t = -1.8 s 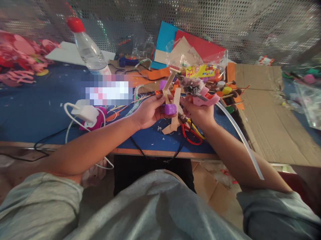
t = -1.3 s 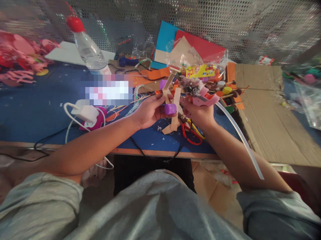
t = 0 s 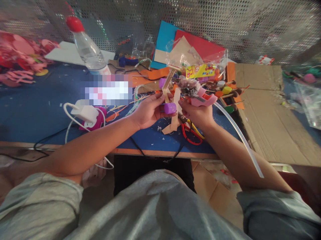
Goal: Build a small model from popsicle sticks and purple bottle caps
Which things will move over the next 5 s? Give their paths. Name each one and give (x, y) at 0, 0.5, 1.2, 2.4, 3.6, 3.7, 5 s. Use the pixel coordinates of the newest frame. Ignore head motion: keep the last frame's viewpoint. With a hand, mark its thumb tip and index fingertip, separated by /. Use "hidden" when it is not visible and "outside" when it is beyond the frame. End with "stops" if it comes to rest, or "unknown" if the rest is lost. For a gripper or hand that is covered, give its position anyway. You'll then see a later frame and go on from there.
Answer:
pink hot glue gun: (198, 95) (196, 96) (195, 96) hidden (190, 97) stops
long flat beige strip: (176, 109) (175, 118) (175, 117) hidden (175, 116) (175, 116) (175, 113)

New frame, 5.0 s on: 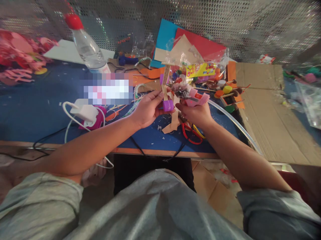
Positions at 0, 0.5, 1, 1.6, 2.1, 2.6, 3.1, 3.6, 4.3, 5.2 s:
popsicle stick model with purple bottle caps: (165, 91) (166, 92) (166, 95) (167, 98) (167, 97) (166, 93) (167, 99) (164, 94) (164, 96) (156, 89)
left hand: (167, 90)/(169, 93) (168, 91)/(170, 93) (167, 95)/(172, 96) (167, 99)/(173, 99) (168, 97)/(172, 98) (167, 94)/(171, 95) (169, 99)/(171, 102) (166, 93)/(168, 97) (164, 96)/(167, 99) (158, 90)/(161, 91)
right hand: (171, 104)/(183, 105) (172, 104)/(185, 107) (175, 101)/(187, 106) (175, 100)/(186, 104) (174, 103)/(185, 104) (173, 103)/(184, 105) (174, 103)/(185, 103) (173, 104)/(183, 105) (172, 103)/(183, 104) (177, 97)/(185, 94)

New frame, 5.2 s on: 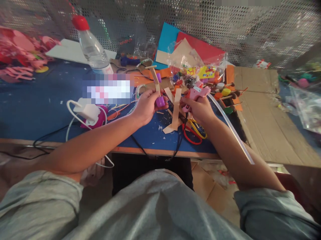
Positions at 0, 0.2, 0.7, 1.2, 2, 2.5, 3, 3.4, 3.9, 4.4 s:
popsicle stick model with purple bottle caps: (158, 89) (158, 89) (158, 89) (158, 90) (166, 96) (166, 97) (165, 97) (170, 100) (167, 99) (169, 103)
pink hot glue gun: (196, 91) (196, 91) (194, 92) (188, 95) (210, 91) (201, 96) (205, 91) (200, 91) (206, 89) (202, 92)
long flat beige strip: (177, 109) (177, 110) (177, 114) (177, 115) (179, 112) (173, 114) (174, 116) (177, 119) (175, 113) (173, 116)
left hand: (160, 90)/(162, 92) (160, 90)/(162, 92) (160, 90)/(162, 91) (161, 91)/(163, 92) (169, 100)/(170, 103) (172, 101)/(171, 103) (171, 103)/(171, 100) (177, 107)/(175, 102) (171, 101)/(172, 103) (175, 107)/(175, 107)
right hand: (178, 98)/(185, 95) (178, 98)/(184, 95) (176, 100)/(182, 98) (174, 102)/(176, 102) (199, 93)/(192, 94) (185, 103)/(182, 100) (185, 92)/(190, 93) (181, 91)/(186, 96) (180, 97)/(190, 94) (173, 103)/(186, 97)

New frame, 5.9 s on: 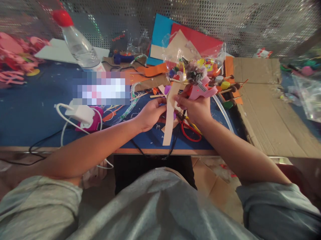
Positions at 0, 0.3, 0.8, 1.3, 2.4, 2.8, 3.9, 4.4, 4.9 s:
popsicle stick model with purple bottle caps: (170, 101) (170, 102) (171, 102) (171, 102) (174, 105) stops
long flat beige strip: (170, 115) (170, 116) (170, 116) (170, 117) (171, 119) stops
left hand: (173, 105)/(172, 105) (171, 106)/(173, 105) (171, 107)/(173, 106) (173, 107)/(174, 106) (176, 112)/(176, 110) stops
right hand: (171, 95)/(185, 92) (172, 95)/(184, 92) (172, 95)/(185, 92) (172, 94)/(184, 93) (176, 92)/(180, 89) (177, 90)/(181, 92) (176, 91)/(182, 91) (173, 93)/(180, 93) (172, 95)/(181, 95)

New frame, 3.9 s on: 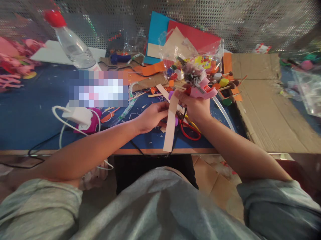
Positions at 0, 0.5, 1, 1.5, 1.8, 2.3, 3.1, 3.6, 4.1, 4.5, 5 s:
long flat beige strip: (172, 120) (172, 120) (172, 118) (172, 116) (172, 116) (174, 114) (170, 112) (175, 113) stops
left hand: (175, 112)/(176, 111) (177, 111)/(175, 110) (175, 110)/(176, 110) (176, 109)/(176, 108) (177, 109)/(175, 108) (179, 109)/(176, 108) (172, 106)/(174, 105) (175, 109)/(174, 107) stops
right hand: (173, 90)/(180, 89) (171, 92)/(178, 91) (170, 94)/(179, 93) (169, 96)/(177, 92) (168, 97)/(176, 93) (167, 98)/(174, 95) (170, 99)/(181, 101) (170, 99)/(175, 95) stops

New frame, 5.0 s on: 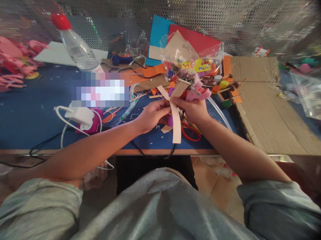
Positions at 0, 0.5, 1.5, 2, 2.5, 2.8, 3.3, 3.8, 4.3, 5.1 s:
popsicle stick model with purple bottle caps: (172, 103) (172, 102) (173, 107) (170, 107) (167, 108) (166, 109) (168, 111) (173, 114) (168, 113) (164, 100)
pink hot glue gun: (196, 91) (194, 91) (193, 94) (190, 94) (193, 93) (196, 92) (195, 93) (197, 91) (193, 92) (202, 82)
long flat beige strip: (176, 115) (176, 116) (179, 123) (173, 124) (169, 126) (169, 128) (173, 129) (185, 129) (178, 128) (178, 87)
left hand: (176, 109)/(174, 109) (175, 109)/(175, 108) (170, 96)/(166, 93) (171, 101)/(166, 93) (173, 100)/(167, 103) (176, 101)/(167, 103) (177, 105)/(167, 106) (177, 107)/(175, 109) (175, 106)/(170, 109) (158, 90)/(157, 93)
right hand: (170, 99)/(177, 98) (169, 98)/(173, 96) (169, 104)/(172, 99) (165, 105)/(169, 95) unknown

